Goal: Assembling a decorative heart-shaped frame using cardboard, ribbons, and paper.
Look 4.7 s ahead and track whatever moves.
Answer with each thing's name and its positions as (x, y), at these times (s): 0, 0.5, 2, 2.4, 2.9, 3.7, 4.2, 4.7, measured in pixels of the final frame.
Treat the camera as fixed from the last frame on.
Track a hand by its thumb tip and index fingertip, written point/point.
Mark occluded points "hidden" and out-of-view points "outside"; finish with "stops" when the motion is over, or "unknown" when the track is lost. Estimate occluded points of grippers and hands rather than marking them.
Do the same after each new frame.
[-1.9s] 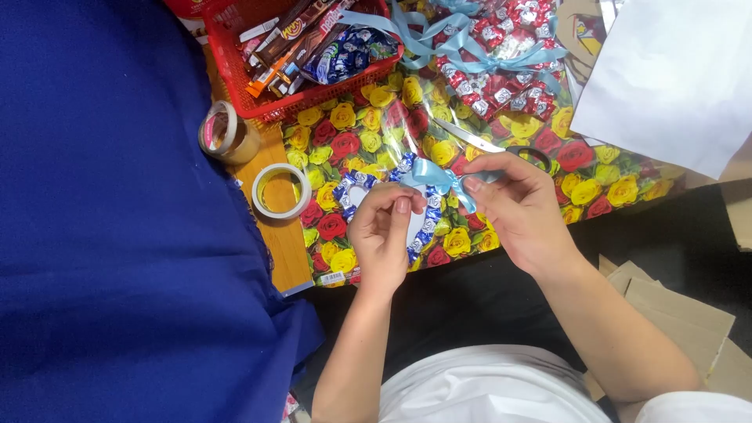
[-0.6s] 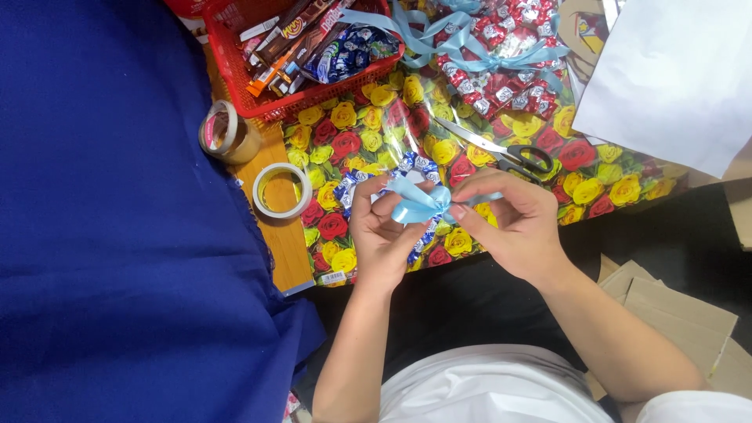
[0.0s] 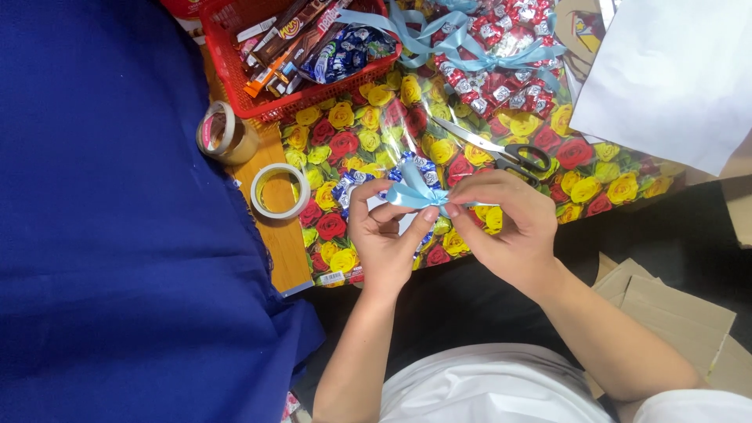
light blue ribbon bow: (432, 197) (429, 194) (423, 199) (420, 193) (421, 193) (419, 190) (421, 187) (420, 195)
left hand: (436, 214)/(393, 187) (432, 210)/(389, 182) (425, 216)/(377, 185) (422, 201)/(373, 175) (423, 205)/(376, 177) (418, 205)/(385, 188) (404, 206)/(378, 185) (417, 212)/(379, 188)
right hand: (448, 207)/(450, 200) (442, 206)/(443, 197) (436, 201)/(429, 197) (431, 203)/(430, 176) (433, 197)/(431, 176) (440, 191)/(438, 168) (448, 184)/(450, 170) (441, 200)/(448, 192)

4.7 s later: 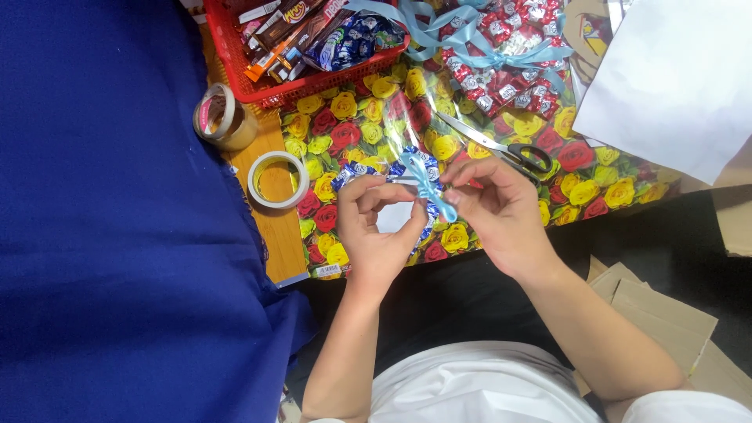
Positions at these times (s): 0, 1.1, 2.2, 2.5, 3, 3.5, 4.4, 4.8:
light blue ribbon bow: (428, 189) (431, 197) (399, 193) (386, 200) (389, 204) stops
left hand: (423, 206)/(387, 179) (422, 199)/(376, 183) (403, 220)/(360, 188) (382, 210)/(346, 178) (382, 211)/(360, 183) (382, 212)/(370, 185) stops
right hand: (449, 195)/(456, 187) (440, 204)/(453, 184) (409, 199)/(404, 188) (397, 204)/(388, 200) (401, 208)/(397, 207) (403, 210)/(402, 209) (403, 211)/(397, 196) (404, 222)/(394, 220)

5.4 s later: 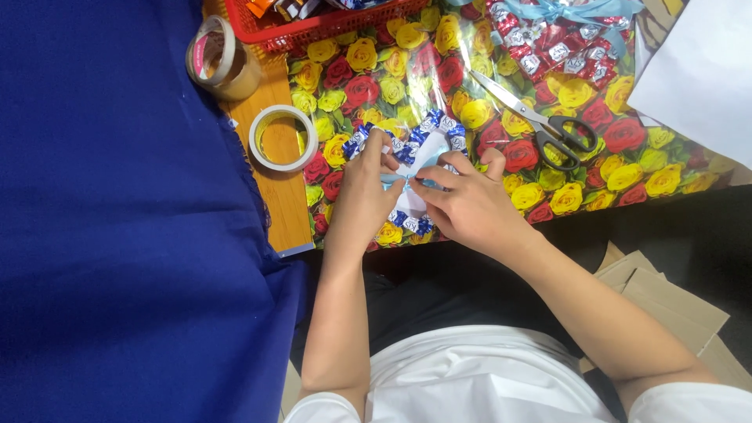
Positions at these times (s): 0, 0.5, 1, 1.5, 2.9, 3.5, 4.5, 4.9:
left hand: (401, 184)/(394, 150) (401, 185)/(395, 149) (390, 171)/(385, 144) (383, 181)/(376, 157) (390, 192)/(385, 177) (393, 181)/(385, 165) (408, 178)/(395, 154) (408, 178)/(393, 156)
right hand: (431, 201)/(419, 190) (436, 206)/(423, 194) (474, 166)/(466, 160) (445, 206)/(433, 199) (428, 214)/(413, 194) (445, 202)/(420, 188) (432, 191)/(425, 181) (432, 195)/(427, 189)

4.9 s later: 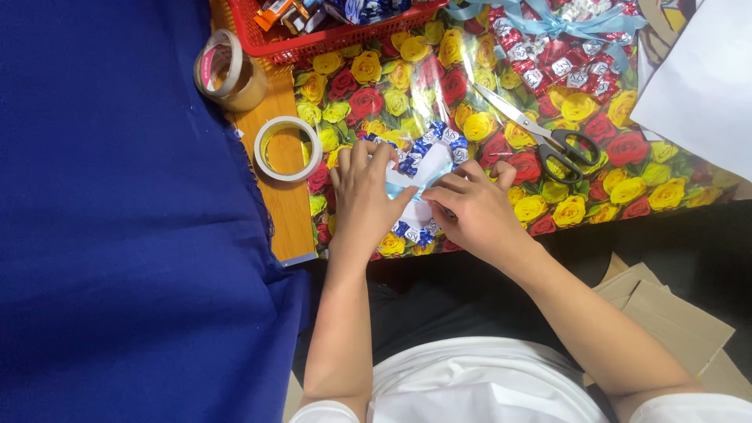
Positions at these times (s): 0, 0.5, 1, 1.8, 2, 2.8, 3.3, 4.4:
light blue ribbon bow: (417, 188) (415, 193) (408, 194) (413, 191) (412, 193) (409, 206) (433, 184) (474, 169)
white heart frame with blue candy border: (414, 190) (414, 190) (409, 192) (414, 190) (414, 191) (407, 202) (434, 179) (464, 158)
left hand: (410, 190)/(395, 169) (384, 174)/(373, 164) (383, 159)/(365, 157) (392, 158)/(375, 147) (398, 164)/(389, 148) (380, 136)/(368, 135) (370, 134)/(350, 130) (458, 180)/(382, 125)
right hand: (433, 208)/(429, 202) (440, 203)/(430, 196) (425, 221)/(416, 203) (425, 219)/(419, 207) (429, 219)/(418, 203) (451, 222)/(452, 193) (464, 190)/(467, 147) (483, 172)/(515, 125)

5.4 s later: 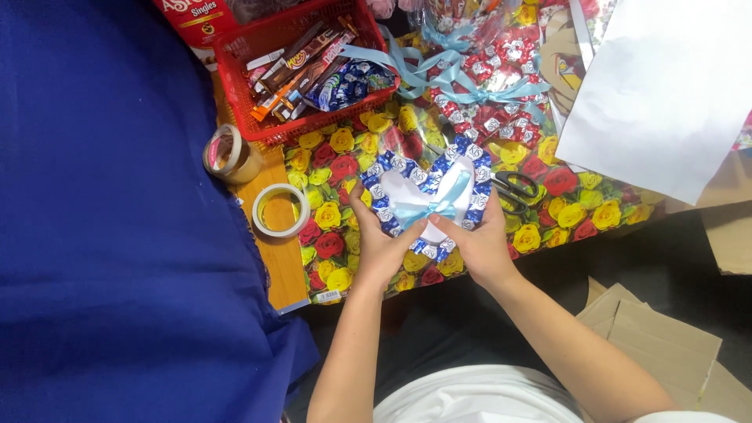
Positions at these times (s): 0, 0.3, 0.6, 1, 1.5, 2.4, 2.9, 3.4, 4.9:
light blue ribbon bow: (431, 209) (430, 206) (432, 207) (428, 208) (424, 207) (419, 213) (423, 222) (425, 216) (534, 80)
white heart frame with blue candy border: (428, 202) (427, 201) (431, 201) (427, 202) (423, 200) (417, 209) (421, 217) (422, 213) (533, 76)
left hand: (418, 226)/(361, 184) (419, 223)/(358, 184) (422, 224)/(364, 184) (416, 213)/(361, 185) (416, 211)/(363, 186) (360, 194)/(342, 198) (364, 188)/(334, 194) (368, 191)/(340, 194) (523, 95)/(487, 92)
right hand: (428, 220)/(459, 176) (423, 217)/(456, 175) (427, 216)/(464, 175) (426, 217)/(463, 176) (424, 216)/(458, 173) (466, 191)/(451, 182) (467, 191)/(453, 180) (457, 201)/(457, 175) (563, 67)/(598, 33)

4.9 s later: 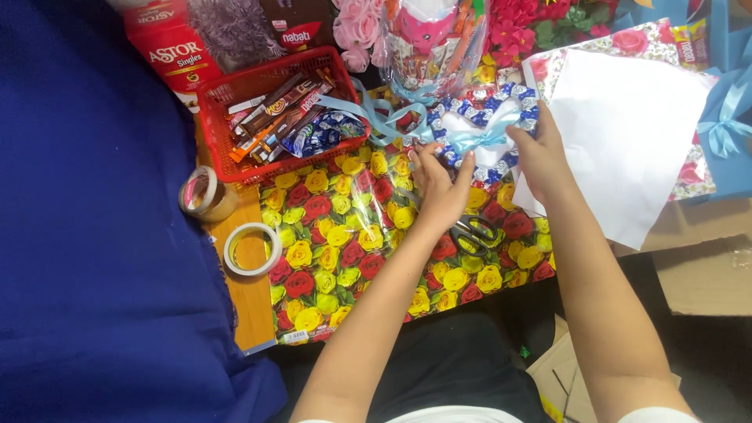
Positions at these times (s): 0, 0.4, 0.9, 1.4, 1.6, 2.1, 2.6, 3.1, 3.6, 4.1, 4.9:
light blue ribbon bow: (484, 139) (484, 138) (521, 124) (609, 75) (589, 76) (552, 96) (565, 74) (531, 121) (536, 124) (513, 121) (479, 141)
white heart frame with blue candy border: (483, 135) (480, 136) (524, 118) (615, 71) (593, 72) (552, 92) (565, 73) (532, 116) (537, 118) (512, 118) (475, 139)
long loose light blue ribbon: (378, 115) (378, 115) (378, 115) (378, 115) (378, 115) (378, 115) (378, 115) (362, 106) (373, 94) (360, 87) (413, 194)
left hand: (472, 153)/(443, 147) (414, 137)/(401, 142) (429, 152)/(408, 145) (473, 170)/(453, 143) (467, 170)/(446, 142) (468, 168)/(454, 151) (399, 141)/(411, 122) (403, 151)/(405, 112) (387, 113)/(408, 88) (340, 66)/(299, 68) (404, 174)/(367, 163)
right hand: (509, 128)/(539, 100) (507, 127)/(534, 90) (557, 112)/(580, 67) (664, 62)/(694, 12) (636, 60)/(664, 14) (597, 77)/(614, 37) (629, 46)/(635, 11) (576, 101)/(585, 77) (585, 109)/(595, 81) (558, 115)/(570, 83) (455, 183)/(403, 198)

